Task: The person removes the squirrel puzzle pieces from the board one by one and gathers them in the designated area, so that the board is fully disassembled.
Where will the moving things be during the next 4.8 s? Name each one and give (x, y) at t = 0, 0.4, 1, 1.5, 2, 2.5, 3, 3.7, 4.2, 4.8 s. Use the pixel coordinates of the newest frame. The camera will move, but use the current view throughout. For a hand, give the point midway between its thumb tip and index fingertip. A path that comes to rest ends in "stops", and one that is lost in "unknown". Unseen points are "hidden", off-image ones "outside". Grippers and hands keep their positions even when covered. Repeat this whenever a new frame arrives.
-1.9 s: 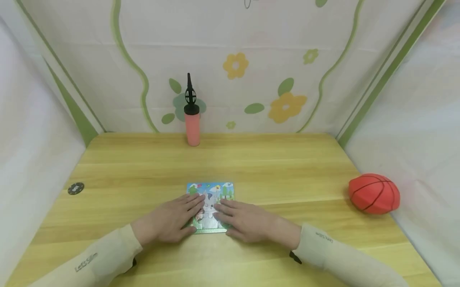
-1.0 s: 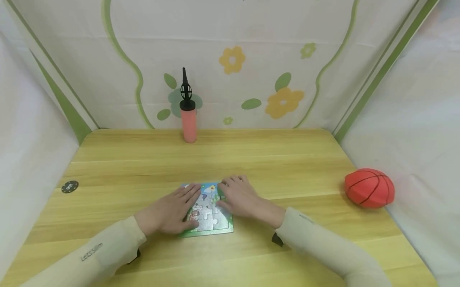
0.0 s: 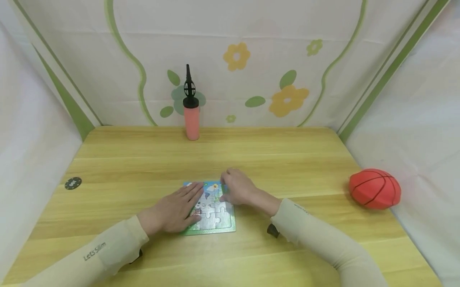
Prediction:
puzzle piece with small trees: (223, 191) (222, 190) (222, 190) (241, 182) (283, 180) stops
right hand: (220, 194) (219, 193) (215, 195) (234, 186) (280, 179) (285, 179) (283, 179) (279, 170) (223, 186) (207, 195)

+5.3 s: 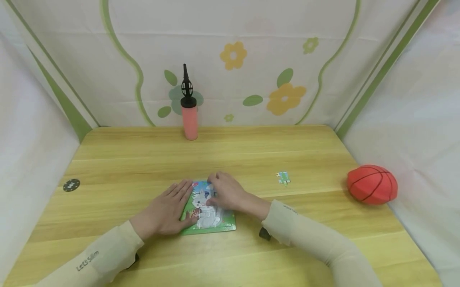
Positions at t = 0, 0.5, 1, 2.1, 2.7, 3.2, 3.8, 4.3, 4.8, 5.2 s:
blue sky puzzle piece: (208, 187) (206, 187) (209, 187) (262, 178) stops
right hand: (206, 194) (206, 193) (209, 191) (265, 176) (266, 178) (259, 171) (198, 188) (192, 194) stops

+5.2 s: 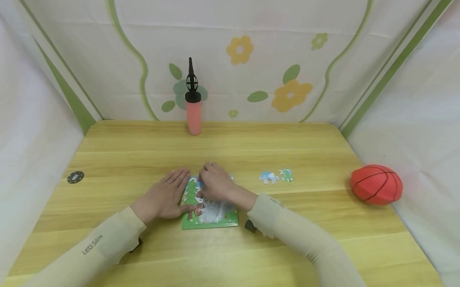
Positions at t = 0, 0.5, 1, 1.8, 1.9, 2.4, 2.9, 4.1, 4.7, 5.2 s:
puzzle piece with green treetop: (194, 187) (194, 186) (194, 186) (203, 185) (213, 181) (245, 180) (244, 180) hidden (246, 179) (246, 179)
right hand: (197, 190) (198, 195) (197, 195) (202, 185) (211, 180) (242, 177) (241, 177) (234, 179) (223, 204) (223, 204)

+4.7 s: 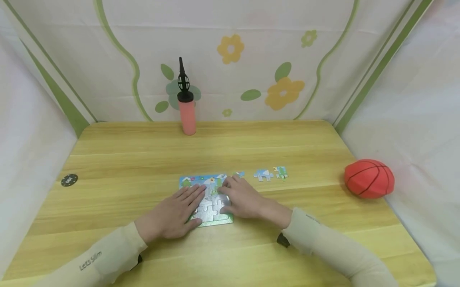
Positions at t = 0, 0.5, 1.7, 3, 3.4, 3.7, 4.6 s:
puzzle piece with squirrel tail: (221, 198) (221, 197) (225, 194) (285, 192) stops
right hand: (217, 203) (217, 202) (224, 200) (288, 189) (288, 191) (286, 182) (204, 201)

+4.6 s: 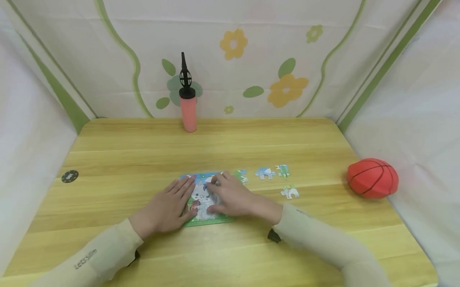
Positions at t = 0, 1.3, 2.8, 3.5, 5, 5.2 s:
puzzle piece with gray squirrel ear: (206, 195) (207, 193) (268, 195) stops
right hand: (206, 199) (204, 199) (268, 192) (268, 194) (195, 200) (193, 206)

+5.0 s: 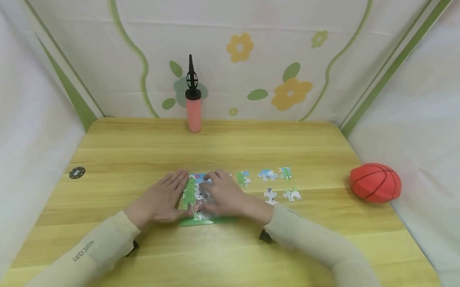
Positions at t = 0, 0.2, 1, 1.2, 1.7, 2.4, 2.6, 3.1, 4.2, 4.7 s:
green and white puzzle piece: (191, 197) (191, 197) (191, 197) (192, 196) (194, 197) (246, 201) (246, 201) (248, 200) hidden hidden
right hand: (199, 199) (197, 205) (194, 201) (196, 202) (201, 198) (251, 200) (250, 200) (253, 198) (232, 200) (218, 205)

